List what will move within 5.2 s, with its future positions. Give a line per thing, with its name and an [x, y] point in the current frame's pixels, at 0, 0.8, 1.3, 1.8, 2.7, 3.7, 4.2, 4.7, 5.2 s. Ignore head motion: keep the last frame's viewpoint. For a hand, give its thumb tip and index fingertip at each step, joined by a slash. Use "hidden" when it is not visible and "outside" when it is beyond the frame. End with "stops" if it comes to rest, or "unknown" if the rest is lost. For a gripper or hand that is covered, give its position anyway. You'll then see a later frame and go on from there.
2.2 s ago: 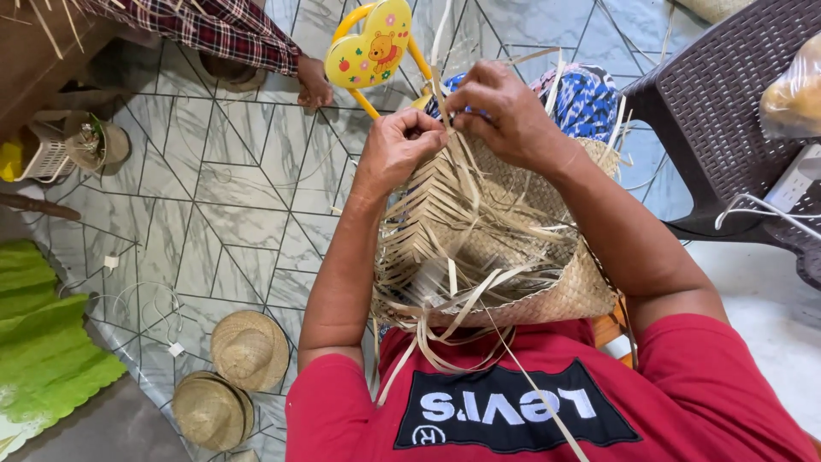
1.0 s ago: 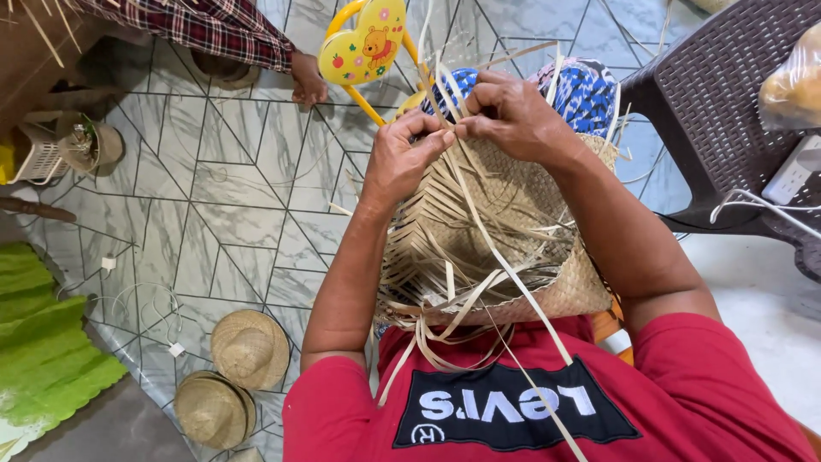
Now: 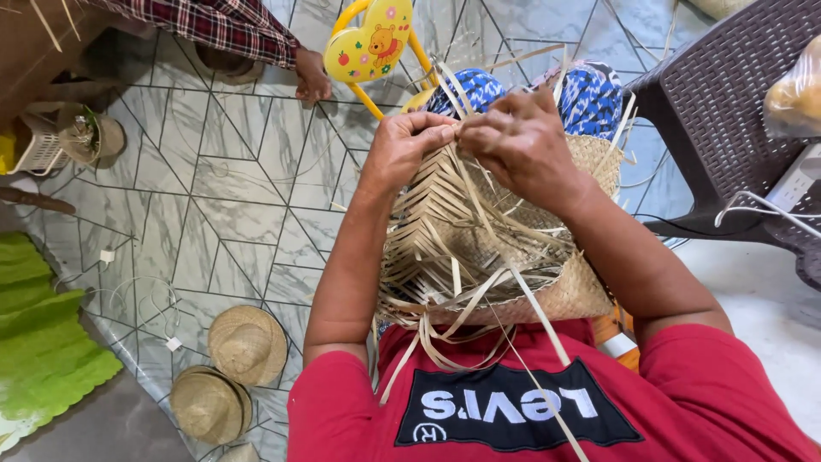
left hand: [451, 134]/[455, 130] [457, 124]/[460, 129] [459, 136]/[451, 139] [453, 134]/[449, 134] [461, 127]/[458, 134] [465, 128]/[459, 136] [460, 133]/[454, 136] outside [451, 96]/[447, 97]
right hand: [457, 147]/[464, 145] [468, 148]/[477, 150] [498, 109]/[493, 111] [462, 105]/[470, 105] [469, 172]/[480, 156] [514, 159]/[501, 164] [452, 190]/[444, 185] [448, 190]/[433, 178] [480, 127]/[481, 117]

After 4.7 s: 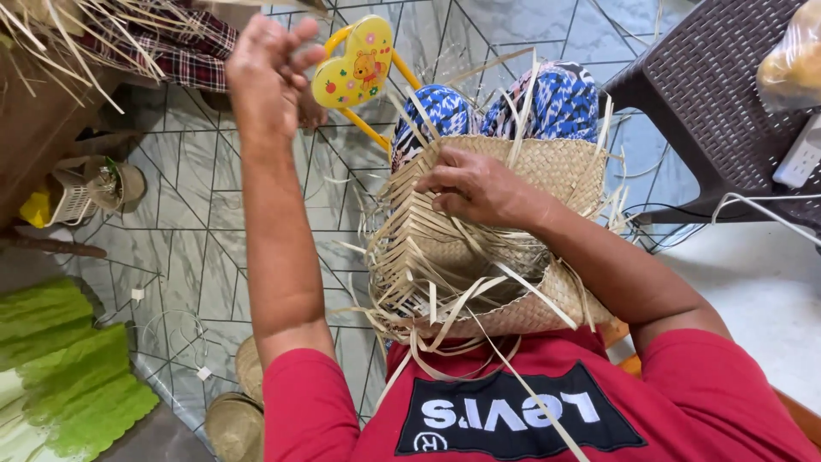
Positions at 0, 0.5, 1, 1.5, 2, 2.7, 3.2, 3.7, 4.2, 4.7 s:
left hand: [273, 33]/[280, 23] [426, 109]/[423, 110] [452, 112]/[431, 68] [448, 109]/[439, 70] [445, 106]/[428, 58] [437, 121]/[436, 106] [466, 138]/[437, 72] [444, 174]/[446, 166] [419, 129]/[414, 120] [431, 99]/[423, 93]
right hand: [436, 198]/[421, 189] [461, 135]/[461, 125] [454, 139]/[463, 141] [454, 142]/[458, 140] [458, 142]/[458, 142] [460, 144]/[455, 137] [452, 140]/[459, 136] [459, 141]/[455, 134] [457, 141]/[458, 129] [454, 144]/[456, 142]

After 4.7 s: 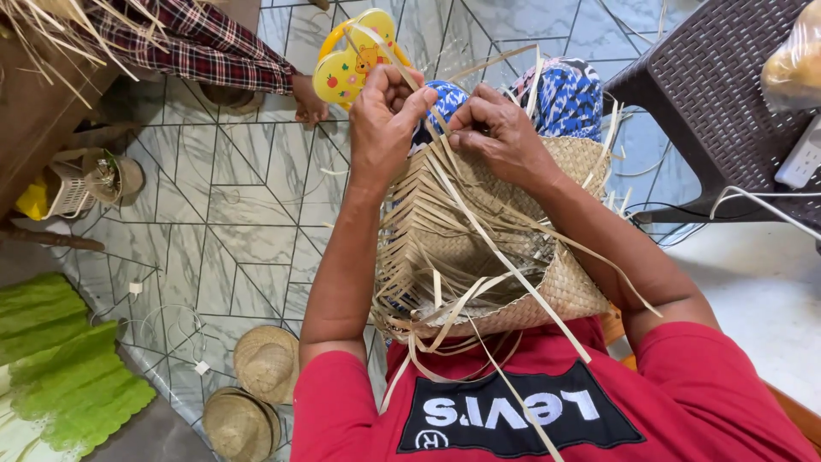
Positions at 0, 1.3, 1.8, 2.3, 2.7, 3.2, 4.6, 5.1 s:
left hand: [429, 95]/[421, 88] [432, 151]/[419, 142] [432, 148]/[421, 141] [334, 135]/[322, 128] [432, 131]/[425, 107] [444, 132]/[442, 129] [447, 128]/[448, 122] [446, 132]/[435, 129]
right hand: [453, 140]/[455, 138] [463, 135]/[459, 130] [461, 135]/[457, 131] [460, 118]/[466, 123] [451, 123]/[455, 125] [476, 125]/[463, 126] [465, 124]/[461, 122] [465, 123]/[461, 118]

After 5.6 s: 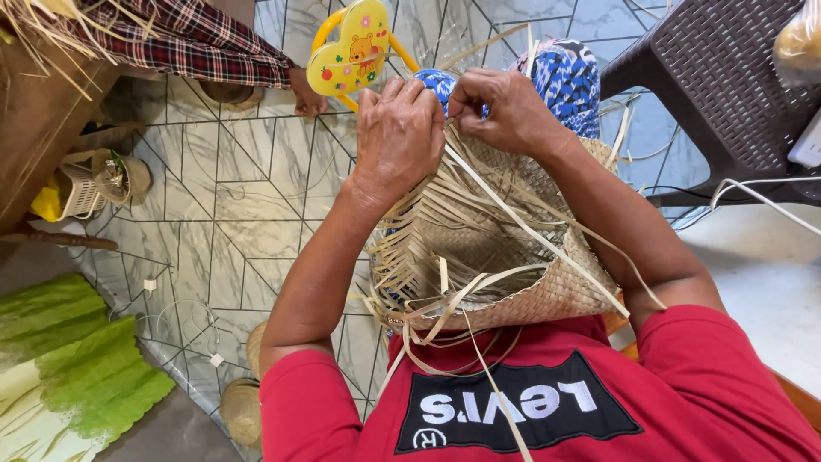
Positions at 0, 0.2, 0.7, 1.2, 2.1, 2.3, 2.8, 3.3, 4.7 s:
left hand: [437, 107]/[428, 115] [436, 106]/[427, 117] [432, 126]/[429, 126] [440, 118]/[434, 120] [432, 109]/[434, 101] [435, 125]/[434, 122] [429, 131]/[435, 121] [413, 132]/[418, 120] [439, 146]/[433, 145]
right hand: [468, 114]/[459, 114] [464, 118]/[455, 114] [464, 114]/[456, 110] [455, 111]/[457, 111] [458, 107]/[460, 109] [460, 106]/[460, 107] [455, 108]/[457, 113] [446, 104]/[455, 109] [459, 130]/[459, 130]

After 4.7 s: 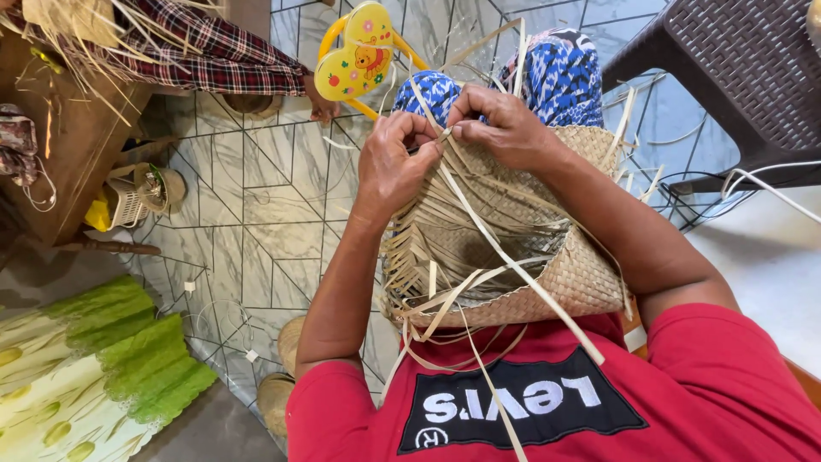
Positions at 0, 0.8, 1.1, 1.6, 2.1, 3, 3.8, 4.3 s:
left hand: [436, 148]/[430, 147] [444, 138]/[433, 140] [445, 141]/[436, 138] [455, 142]/[444, 144] [449, 140]/[439, 138] [438, 149]/[424, 124] [436, 137]/[433, 133] [433, 134]/[434, 132]
right hand: [456, 130]/[457, 130] [447, 134]/[452, 133] [447, 131]/[452, 129] [457, 140]/[453, 139] [457, 139]/[454, 139] [448, 129]/[452, 129] [450, 150]/[479, 151] [457, 123]/[468, 130]

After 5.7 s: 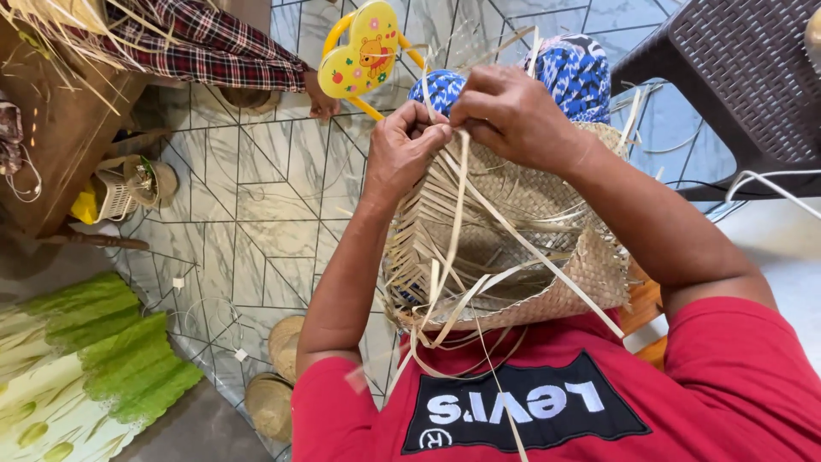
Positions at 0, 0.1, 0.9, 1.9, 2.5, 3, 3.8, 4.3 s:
right hand: [458, 121]/[462, 122] [459, 122]/[462, 123] [466, 124]/[473, 123] [464, 116]/[462, 120] [459, 131]/[462, 122] [459, 117]/[465, 113] [458, 122]/[462, 114] [447, 107]/[455, 103]

